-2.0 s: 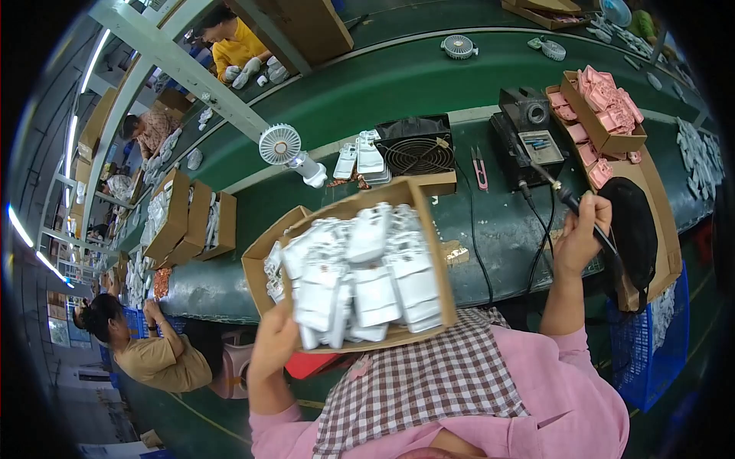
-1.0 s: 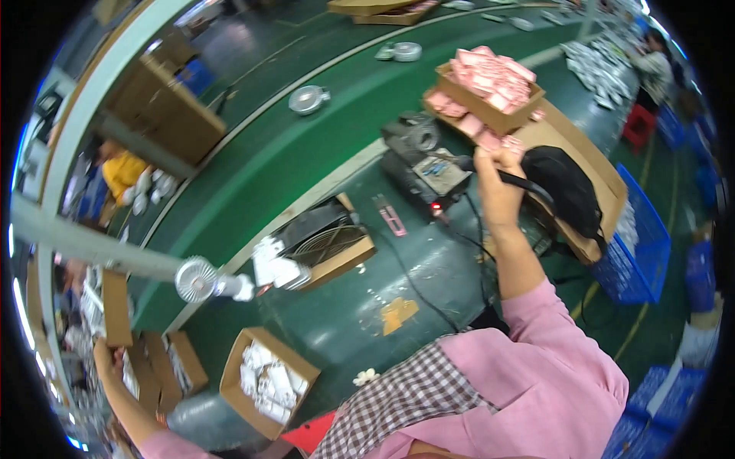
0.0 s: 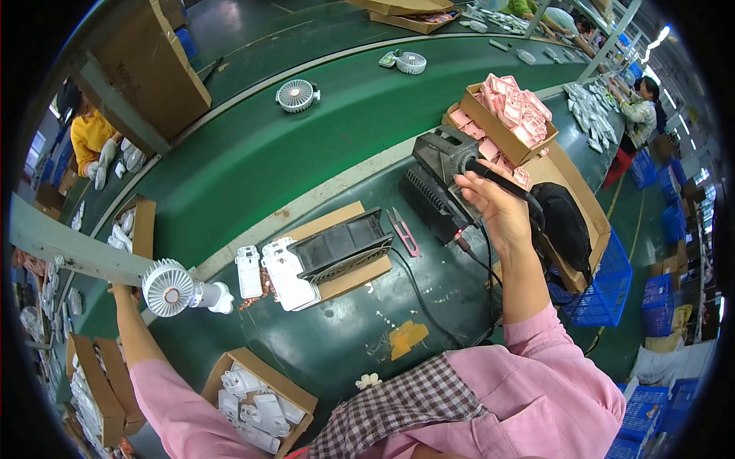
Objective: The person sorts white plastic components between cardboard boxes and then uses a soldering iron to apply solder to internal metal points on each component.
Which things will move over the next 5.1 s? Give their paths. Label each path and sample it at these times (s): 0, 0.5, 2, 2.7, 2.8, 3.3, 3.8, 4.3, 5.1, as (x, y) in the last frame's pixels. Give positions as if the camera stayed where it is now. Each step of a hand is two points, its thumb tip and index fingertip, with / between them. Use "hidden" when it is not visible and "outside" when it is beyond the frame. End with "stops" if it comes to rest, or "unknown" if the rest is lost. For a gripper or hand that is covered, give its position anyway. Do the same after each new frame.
cardboard box full of white plastic parts: (133, 235) (100, 313) stops
black soldering iron: (489, 176) (476, 154) stops
stack of white plastic parts: (255, 411) (255, 411) (257, 413) (251, 394) (250, 395) (265, 384) (241, 418) (240, 410) (244, 429)
left hand: (132, 239)/(142, 239) (163, 365)/(163, 356) (261, 429)/(237, 428) (263, 398)/(235, 400) (261, 398)/(231, 399) (285, 391)/(271, 377) (237, 418)/(232, 404) (235, 417)/(234, 403) (239, 441)/(230, 414)
right hand: (481, 177)/(480, 162) (374, 370)/(360, 359) (285, 405)/(269, 409) (247, 407)/(232, 382) (249, 410)/(227, 380) (257, 383)/(247, 342) (255, 392)/(226, 375) (266, 389)/(238, 371) (235, 421)/(225, 382)

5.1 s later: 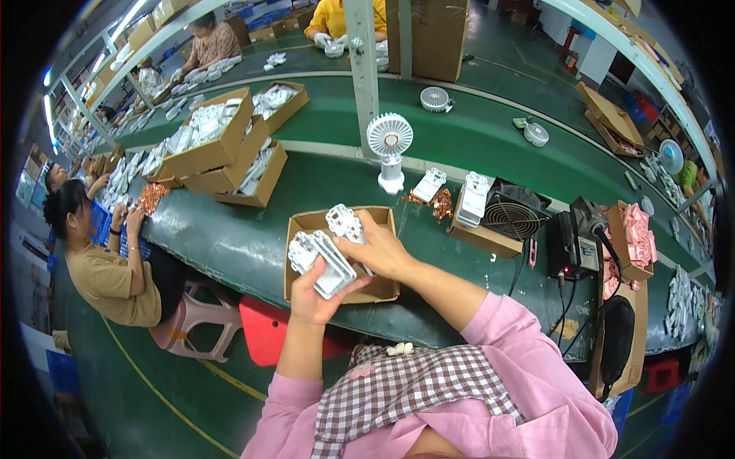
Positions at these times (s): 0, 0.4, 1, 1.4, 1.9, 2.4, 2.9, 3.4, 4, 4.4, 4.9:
shallow cardboard box: (341, 255) (341, 255) (341, 255) (341, 255) (341, 255) (341, 255) (345, 255) (420, 289) (305, 301) stops
stack of white plastic parts: (324, 259) (338, 262) (349, 266) (353, 269) (368, 290) (377, 322) (233, 265) (192, 265) (224, 303) (231, 322) (230, 313)
cardboard box full of white plastic parts: (207, 134) (207, 134) (207, 134) (207, 134) (207, 134) (207, 134) (207, 134) (207, 134) (208, 136) (210, 135) (252, 142)
left hand: (319, 257)/(333, 238) (338, 263)/(351, 241) (353, 270)/(360, 244) (355, 275)/(364, 247) (355, 307)/(385, 268) (353, 341)/(401, 307) (233, 282)/(243, 241) (189, 280)/(190, 244) (221, 320)/(226, 285) (228, 336)/(232, 307) (226, 327)/(232, 298)
right hand: (338, 242)/(352, 221) (343, 232)/(348, 205) (353, 230)/(363, 222) (359, 228)/(346, 232) (360, 284)/(343, 253) (372, 340)/(346, 298) (393, 250)/(394, 219) (470, 280)/(469, 259) (214, 134)/(233, 139) (224, 137)/(228, 141) (292, 151)/(287, 154)

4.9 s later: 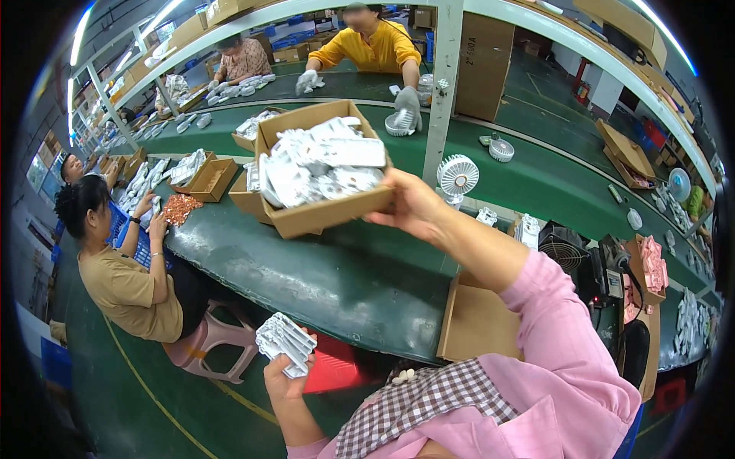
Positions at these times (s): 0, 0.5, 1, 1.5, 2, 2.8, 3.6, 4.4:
black soldering iron: (622, 262) (622, 262) (622, 262) (622, 262) (622, 262) (622, 262) (626, 269) (592, 326)
shallow cardboard box: (482, 321) (482, 321) (482, 321) (510, 316) (559, 337) (548, 339) (527, 343) (527, 343)
stack of white plastic parts: (286, 343) (304, 324) (296, 271) (337, 232) (354, 255) (356, 277) (477, 297) (511, 288)
cardboard box full of white plastic parts: (323, 168) (375, 271) (390, 271) stops
left hand: (285, 358)/(286, 327) (305, 340)/(305, 309) (305, 286)/(293, 254) (347, 238)/(336, 217) (367, 263)/(347, 235) (369, 285)/(349, 262) (487, 322)/(487, 277) (523, 305)/(497, 271)
right hand: (380, 184)/(368, 186) (434, 261)/(431, 265) (462, 259)/(458, 240) (537, 315)/(527, 289) (547, 310)/(538, 294) (550, 311)/(548, 297) (621, 259)/(620, 263) (587, 315)/(586, 318)

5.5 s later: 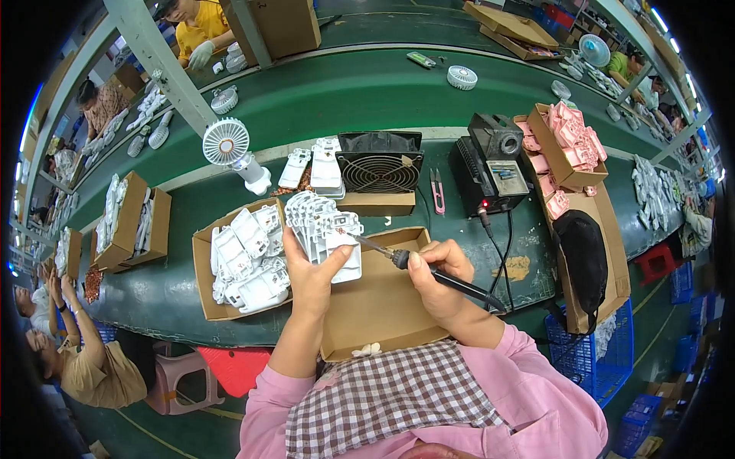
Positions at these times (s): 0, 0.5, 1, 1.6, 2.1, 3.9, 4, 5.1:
black soldering iron: (431, 272) (428, 272) (429, 271) (422, 272) (442, 276) (420, 287) stops
white plastic housing part: (343, 244) (345, 245) (345, 246) (346, 246) (347, 253) (339, 336) stops
right hand: (409, 260)/(423, 261) (408, 260)/(422, 262) (410, 261)/(424, 261) (400, 263)/(416, 261) (423, 269)/(435, 264) (404, 275)/(419, 275) (404, 275)/(419, 275) (403, 269)/(419, 270)

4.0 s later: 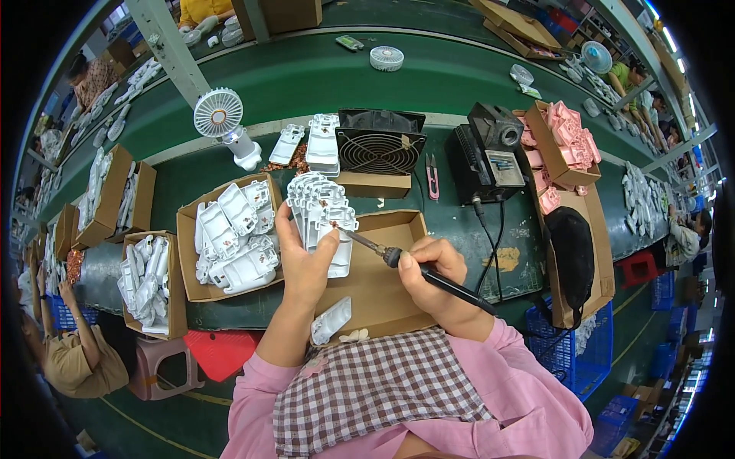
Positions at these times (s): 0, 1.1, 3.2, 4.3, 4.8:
black soldering iron: (421, 271) (421, 267) (419, 267) (418, 265) (442, 273)
white plastic housing part: (338, 241) (342, 244) (386, 289) stops
white plastic housing part: hidden hidden (333, 239) (337, 241) (354, 264)
left hand: (332, 232)/(296, 200) (337, 234)/(298, 200) (329, 232)/(304, 210) (333, 235)/(311, 213) (349, 258)/(340, 223)
right hand: (400, 258)/(416, 259) (399, 252)/(415, 254) (395, 252)/(410, 255) (396, 251)/(410, 253) (426, 261)/(439, 257)

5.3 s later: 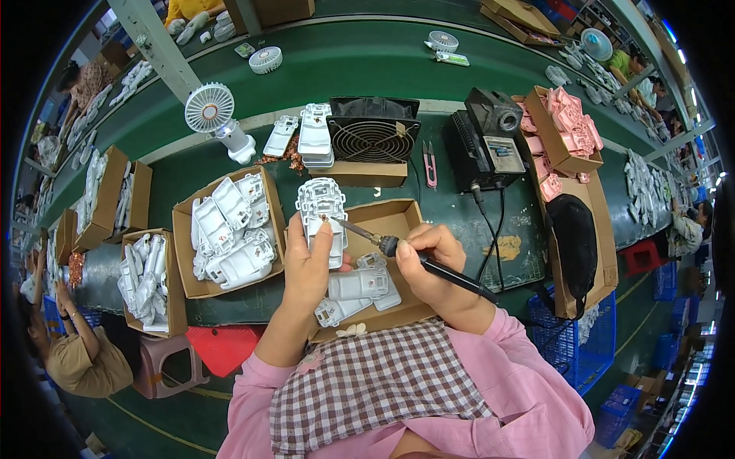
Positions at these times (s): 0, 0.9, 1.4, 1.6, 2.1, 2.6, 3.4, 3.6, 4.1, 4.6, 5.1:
white plastic housing part: (325, 234) (325, 233) (329, 234) (330, 234) (329, 234) (343, 254) (362, 254) stops
left hand: (326, 224)/(325, 217) (326, 225)/(317, 212) (329, 226)/(322, 215) (329, 226)/(324, 215) (330, 227)/(323, 215) (346, 246)/(340, 215) (326, 224)/(326, 216) (327, 224)/(326, 215) (327, 225)/(326, 217) (329, 226)/(327, 218) (333, 228)/(330, 220)
right hand: (397, 246)/(413, 247) (389, 244)/(405, 245) (391, 244)/(407, 244) (390, 243)/(405, 244) (389, 242)/(405, 243) (416, 248)/(429, 245) (395, 239)/(410, 240) stops

